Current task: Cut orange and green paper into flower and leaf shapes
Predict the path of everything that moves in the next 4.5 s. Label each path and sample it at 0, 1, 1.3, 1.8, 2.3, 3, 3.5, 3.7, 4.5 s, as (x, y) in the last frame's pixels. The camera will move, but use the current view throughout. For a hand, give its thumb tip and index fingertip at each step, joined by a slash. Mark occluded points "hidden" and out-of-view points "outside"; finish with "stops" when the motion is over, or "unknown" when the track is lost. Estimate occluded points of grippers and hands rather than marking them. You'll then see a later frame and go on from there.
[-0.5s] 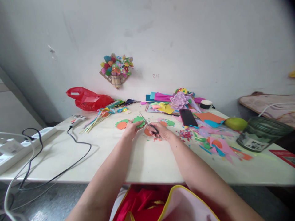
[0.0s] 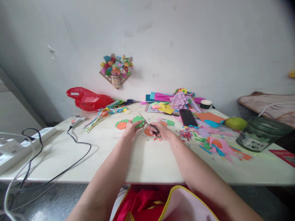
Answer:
black-handled scissors: (148, 124) (155, 119) (154, 119) (154, 120) (154, 119) (155, 119) (158, 118) (158, 118) (155, 119)
green scalloped paper cutout: (138, 122) (144, 126) (145, 127) (147, 129) (146, 125) (147, 123) (146, 120) (148, 122) (147, 123)
left hand: (143, 121)/(141, 120) (149, 128)/(147, 126) (151, 130)/(149, 128) (152, 131)/(149, 131) (149, 126)/(146, 125) (146, 124)/(144, 125) (147, 123)/(146, 122) (147, 125)/(146, 120) (147, 122)/(148, 123)
right hand: (144, 128)/(149, 130) (148, 123)/(152, 119) (148, 124)/(151, 119) (147, 124)/(150, 119) (149, 125)/(151, 120) (149, 123)/(152, 120) (151, 120)/(155, 119) (152, 120)/(155, 118) (152, 125)/(152, 119)

